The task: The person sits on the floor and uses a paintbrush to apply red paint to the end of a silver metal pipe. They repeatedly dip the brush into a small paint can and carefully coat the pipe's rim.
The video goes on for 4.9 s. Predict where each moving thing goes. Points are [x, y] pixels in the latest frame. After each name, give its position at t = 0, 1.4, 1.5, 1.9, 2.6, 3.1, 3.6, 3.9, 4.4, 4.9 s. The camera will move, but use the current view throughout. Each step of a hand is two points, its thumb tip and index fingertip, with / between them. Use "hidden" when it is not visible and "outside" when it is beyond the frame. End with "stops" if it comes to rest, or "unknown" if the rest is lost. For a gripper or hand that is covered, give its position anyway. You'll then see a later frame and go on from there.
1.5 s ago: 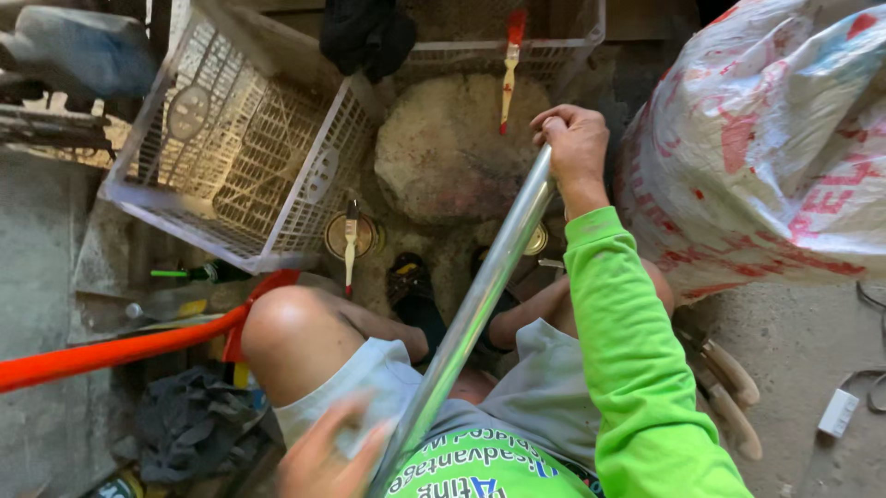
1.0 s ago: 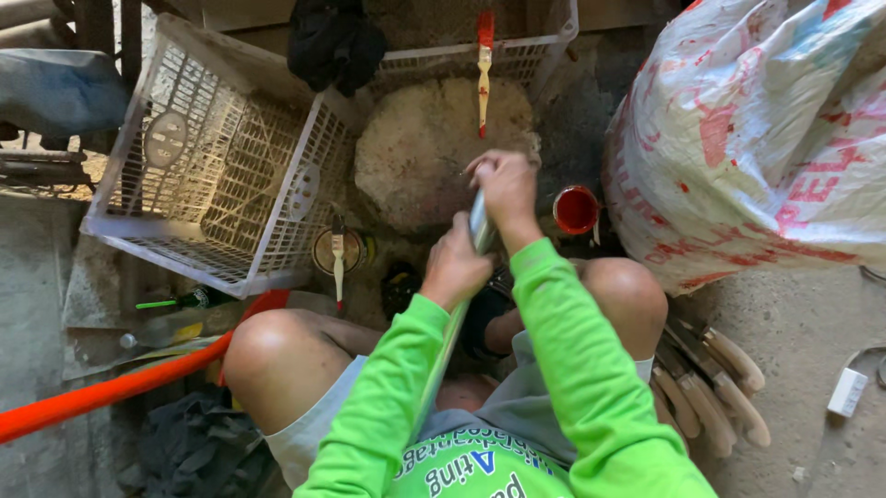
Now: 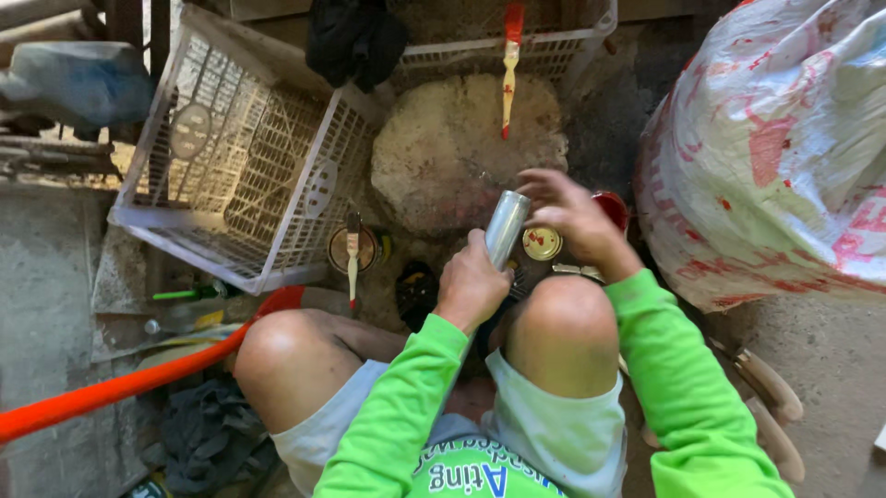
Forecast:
wooden paintbrush with red bristles: [509, 71] [530, 68] [547, 110] [642, 250] [620, 240] [617, 228] [622, 226] [641, 238] [639, 260] [651, 264]
right hand: [535, 219]/[521, 183] [526, 113]/[532, 118] [561, 144]/[561, 142] [659, 293]/[647, 270] [620, 250]/[612, 236] [618, 235]/[612, 225] [619, 218]/[620, 220] [654, 239]/[645, 243] [663, 271]/[650, 267] [682, 272]/[672, 271]

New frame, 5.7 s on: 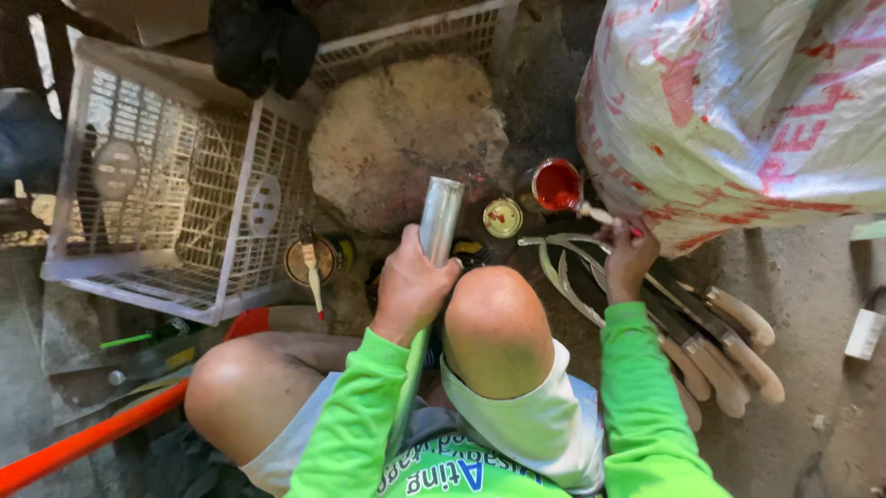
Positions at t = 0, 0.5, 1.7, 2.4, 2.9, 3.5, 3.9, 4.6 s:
silver metal pipe: [436, 234] [430, 228] [372, 247] [382, 260] [398, 291] [391, 295] [388, 296] [397, 289]
wooden paintbrush with red bristles: [595, 213] [573, 225] [411, 125] [421, 150] [428, 190] [417, 191] [408, 195] [454, 158]
left hand: [458, 256]/[426, 239] [450, 253]/[419, 235] [396, 266]/[367, 247] [392, 278]/[370, 261] [405, 312]/[392, 294] [406, 315]/[388, 295] [402, 317]/[387, 292] [415, 310]/[398, 282]
right hand: [617, 216]/[611, 212] [583, 247]/[578, 228] [427, 65]/[414, 86] [428, 93]/[416, 113] [437, 133]/[427, 153] [425, 133]/[415, 156] [415, 139]/[407, 160] [489, 94]/[469, 113]

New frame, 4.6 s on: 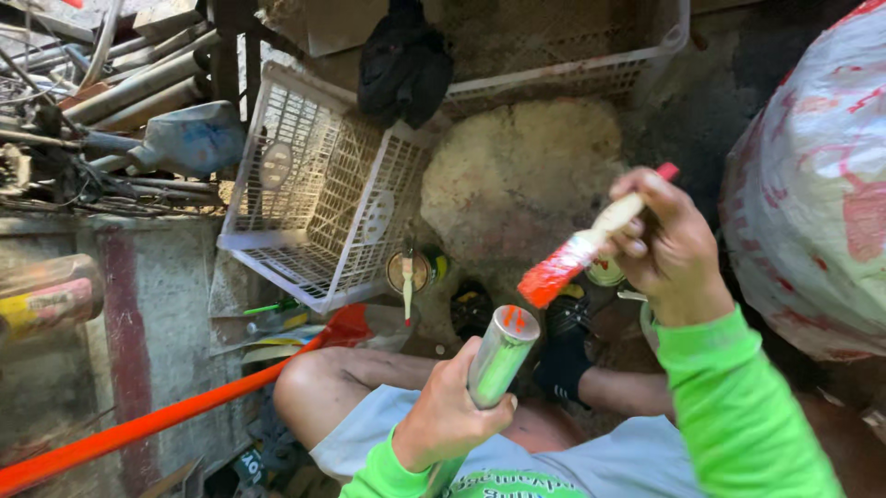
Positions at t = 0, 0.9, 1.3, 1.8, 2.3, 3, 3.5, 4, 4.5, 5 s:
silver metal pipe: [496, 367] [484, 356] [482, 354] [484, 355] [480, 351] [483, 353] [483, 352] [480, 349] [487, 343] [458, 347]
wooden paintbrush with red bristles: [592, 239] [584, 278] [599, 259] [567, 266] [604, 248] [577, 327] [621, 358] [610, 322] [650, 297] outside
left hand: [509, 396]/[498, 359] [502, 382]/[493, 343] [501, 384]/[491, 346] [502, 382]/[492, 344] [497, 381]/[486, 345] [501, 381]/[489, 347] [498, 383]/[487, 348] [496, 379]/[485, 344] [503, 372]/[486, 345] [489, 377]/[472, 344]
right hand: [657, 178]/[624, 194] [656, 237]/[623, 254] [681, 213]/[645, 228] [625, 217]/[598, 237] [686, 207]/[653, 223] [646, 377]/[617, 341] [693, 417]/[651, 378] [700, 351]/[652, 332] [734, 301]/[697, 290] outside

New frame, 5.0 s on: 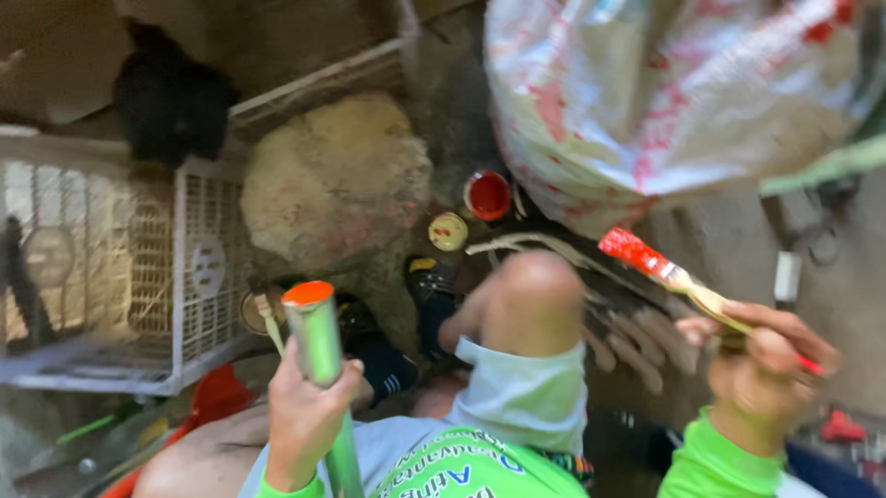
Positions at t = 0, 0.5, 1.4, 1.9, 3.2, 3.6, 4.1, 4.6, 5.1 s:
silver metal pipe: [318, 349] [330, 367] [311, 369] [312, 368] [323, 363] [320, 363] [324, 361] [331, 360] [322, 349]
wooden paintbrush with red bristles: [692, 290] [611, 280] [554, 277] [546, 248] [553, 255] [548, 252] [567, 246] [587, 255] [588, 240]
left hand: [357, 360]/[332, 341] [371, 384]/[348, 368] [356, 383]/[333, 374] [355, 380]/[332, 368] [361, 376]/[340, 362] [357, 374]/[337, 364] [360, 376]/[338, 360] [368, 377]/[348, 362] [359, 371]/[337, 360]
right hand: [763, 334]/[726, 317] [626, 301]/[621, 281] [553, 297]/[548, 292] [550, 251]/[541, 253] [553, 281]/[547, 279] [551, 259]/[545, 262] [568, 253]/[561, 255] [590, 276]/[579, 280] [583, 255]/[568, 261]

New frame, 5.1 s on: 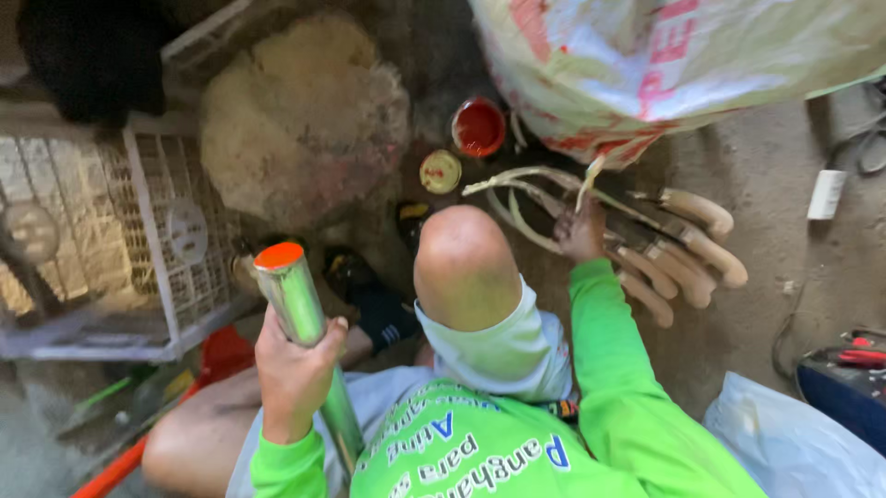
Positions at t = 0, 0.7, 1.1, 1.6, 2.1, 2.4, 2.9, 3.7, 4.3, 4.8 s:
silver metal pipe: [298, 307] [309, 318] [303, 319] [303, 314] [322, 300] [313, 284] stops
wooden paintbrush with red bristles: [588, 180] [591, 197] [599, 205] [596, 190] [570, 206] [527, 188] [500, 157] [492, 145] [523, 167] [491, 148]
left hand: [338, 327]/[314, 317] [350, 329]/[324, 309] [344, 329]/[320, 316] [346, 330]/[322, 317] [355, 313]/[332, 302] [341, 299]/[321, 290] [332, 293]/[309, 286] stops
right hand: [583, 197]/[567, 203] [595, 203]/[588, 212] [600, 213]/[588, 220] [596, 208]/[589, 218] [583, 228]/[573, 237] [546, 217]/[528, 209] [516, 177]/[516, 161] [505, 145]/[499, 139] [550, 173]/[542, 165] [499, 146]/[494, 139]

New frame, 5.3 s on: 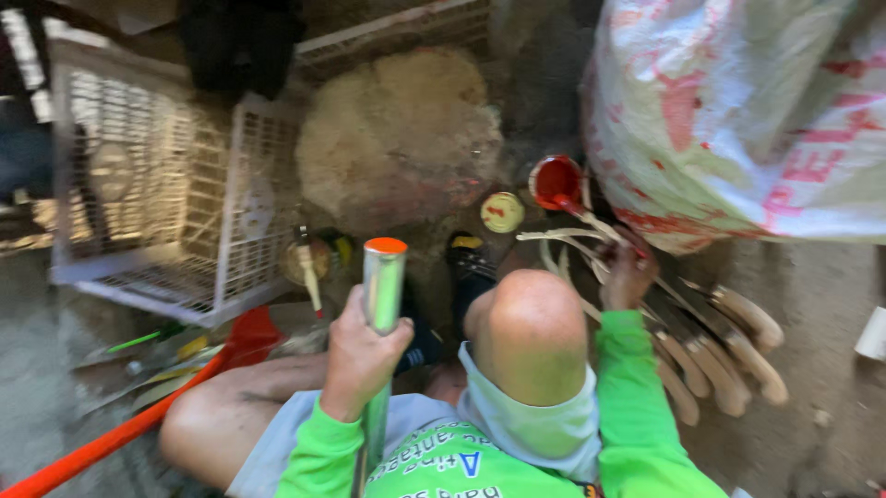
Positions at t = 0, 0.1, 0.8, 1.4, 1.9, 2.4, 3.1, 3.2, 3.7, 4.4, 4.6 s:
silver metal pipe: [382, 297] [386, 298] [376, 322] [372, 325] [373, 324] [370, 322] stops
wooden paintbrush with red bristles: [594, 223] [599, 223] [502, 194] [409, 204] [400, 203] [396, 197] [422, 195] [429, 189] [374, 192] [430, 192] [427, 192]
left hand: [407, 319]/[386, 299] [408, 323]/[388, 299] [391, 341]/[371, 321] [392, 341]/[371, 313] [393, 339]/[371, 311] [391, 338]/[368, 305] [385, 329]/[366, 300] stops
right hand: [624, 241]/[620, 228] [630, 247]/[623, 236] [569, 144]/[542, 168] [436, 127]/[420, 157] [423, 126]/[410, 157] [414, 127]/[403, 155] [445, 126]/[431, 152] [451, 118]/[436, 143] [392, 122]/[382, 151] [452, 124]/[438, 149] [456, 128]/[439, 152]

